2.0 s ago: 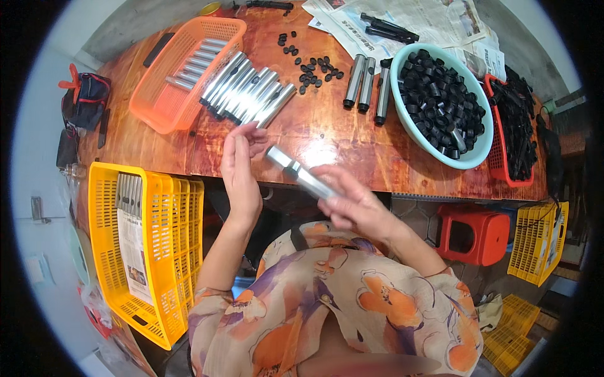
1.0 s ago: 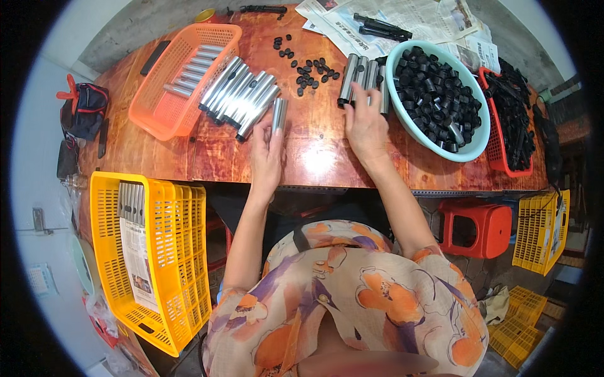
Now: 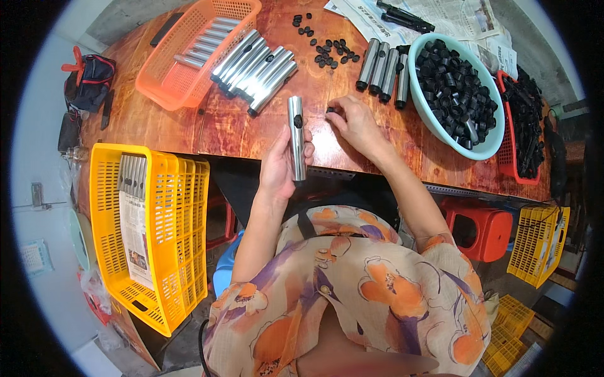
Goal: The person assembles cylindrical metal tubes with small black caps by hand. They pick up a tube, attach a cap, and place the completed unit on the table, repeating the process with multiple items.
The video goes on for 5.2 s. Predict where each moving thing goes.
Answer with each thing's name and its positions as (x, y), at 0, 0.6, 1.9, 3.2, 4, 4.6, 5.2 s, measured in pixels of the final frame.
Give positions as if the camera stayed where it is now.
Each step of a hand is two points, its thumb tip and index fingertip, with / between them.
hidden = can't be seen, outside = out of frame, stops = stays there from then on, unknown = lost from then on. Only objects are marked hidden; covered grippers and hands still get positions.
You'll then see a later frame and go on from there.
silver metal tube: (297, 139) (302, 147) (321, 181) (310, 185) (309, 177) (304, 184) (325, 172)
small black oval button cap: (330, 110) (303, 130) hidden hidden hidden hidden hidden
left hand: (283, 126)/(303, 122) (286, 125)/(311, 129) (314, 146)/(342, 168) (316, 171)/(325, 176) (327, 178)/(317, 192) (322, 181)/(318, 188) (314, 154)/(342, 163)
right hand: (332, 114)/(335, 106) (309, 139)/(304, 122) (321, 133)/(315, 139) (298, 130)/(308, 127) (285, 137)/(286, 121) (275, 143)/(280, 122) (447, 83)/(455, 84)

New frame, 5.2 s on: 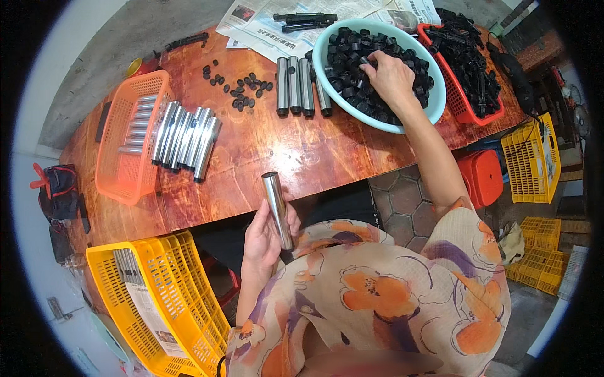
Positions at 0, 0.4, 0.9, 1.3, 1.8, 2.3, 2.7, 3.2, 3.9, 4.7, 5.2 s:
silver metal tube: (277, 210) (278, 212) (284, 217) (284, 212) (279, 209) (278, 195) (278, 185) (294, 119) (314, 81) (310, 85) (310, 85)
silver metal tube: (207, 149) (207, 149) (207, 149) (207, 149) (207, 149) (207, 149) (207, 149) (208, 137) (226, 160) (241, 191) (247, 193)
small black oval button cap: hidden hidden hidden hidden (273, 210) (274, 198) (274, 189) hidden hidden hidden hidden
round black end cap: hidden hidden (374, 55) (287, 168) (281, 178) (281, 167) (281, 159) hidden hidden (312, 114) (312, 114)
small black oval button cap: hidden hidden hidden hidden hidden hidden hidden hidden hidden (253, 115) (238, 185)
left hand: (262, 198)/(290, 194) (258, 198)/(290, 189) (270, 203)/(291, 192) (274, 201)/(288, 192) (285, 209)/(289, 194) (303, 224)/(291, 199) (290, 186)/(282, 170) (226, 145)/(208, 137) (226, 163)/(224, 160) (226, 183)/(241, 173) (226, 185)/(243, 172)
right hand: (365, 66)/(374, 62) (363, 66)/(370, 61) (371, 58)/(374, 51) (287, 163)/(274, 164) (272, 175)/(263, 179) (258, 211)/(258, 204) (304, 130)/(274, 146) (297, 153)/(299, 158) (326, 102)/(321, 104) (253, 124)/(259, 114) (246, 189)/(237, 175)

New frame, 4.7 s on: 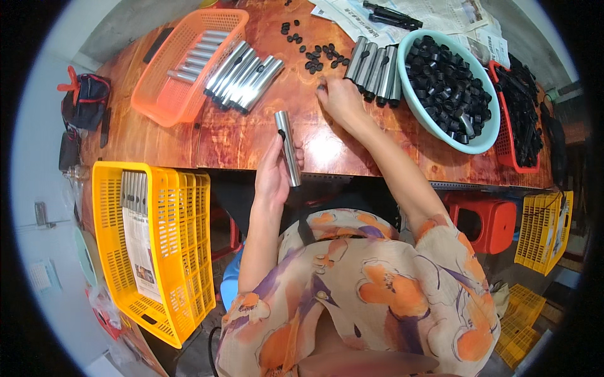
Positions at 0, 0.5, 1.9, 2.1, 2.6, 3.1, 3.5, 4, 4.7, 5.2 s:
silver metal tube: (288, 149) (298, 151) (326, 170) (324, 172) (311, 200) (299, 183) (306, 180) (308, 182) (298, 173) (307, 193)
small black oval button cap: (321, 83) (295, 138) hidden hidden hidden hidden hidden hidden hidden hidden
left hand: (276, 136)/(293, 132) (280, 135)/(299, 129) (332, 178)/(318, 163) (333, 182)/(322, 168) (323, 180)/(324, 187) (327, 183)/(324, 199) (331, 186)/(332, 193) (324, 181)/(323, 190) (317, 174)/(301, 165) (303, 160)/(342, 184)
right hand: (319, 91)/(326, 85) (301, 146)/(298, 128) (316, 134)/(324, 149) (313, 135)/(322, 156) (281, 155)/(288, 141) (280, 156)/(283, 139) (281, 160)/(283, 145) (282, 147)/(285, 128) (289, 138)/(300, 151) (303, 139)/(315, 158)

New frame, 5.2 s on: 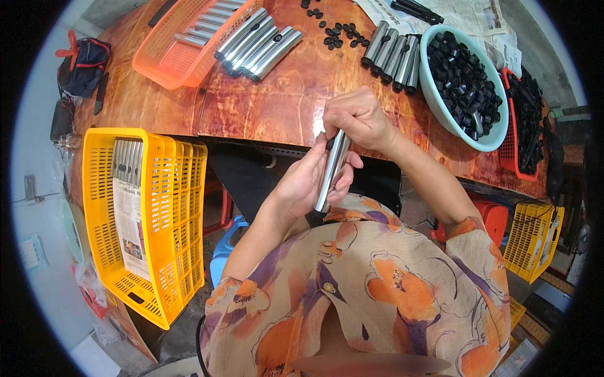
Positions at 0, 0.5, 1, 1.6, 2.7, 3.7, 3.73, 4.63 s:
silver metal tube: (333, 167) (316, 131) (311, 134) (313, 130) (313, 129) (318, 136) (317, 137) (325, 145)
small black oval button cap: hidden (316, 124) hidden hidden (327, 113) (322, 123) (322, 123) (327, 127)
left hand: (318, 135)/(357, 163) (315, 128)/(327, 136) (306, 134)/(290, 120) (322, 134)/(312, 111) (307, 115)/(321, 108) (297, 115)/(328, 123) (298, 116)/(328, 125) (315, 125)/(339, 130)
right hand: (325, 111)/(333, 133) (318, 109)/(315, 115) (316, 123)/(306, 117) (326, 120)/(325, 118) (334, 127)/(335, 107) (329, 136)/(332, 116) (329, 136)/(331, 115) (341, 135)/(339, 127)

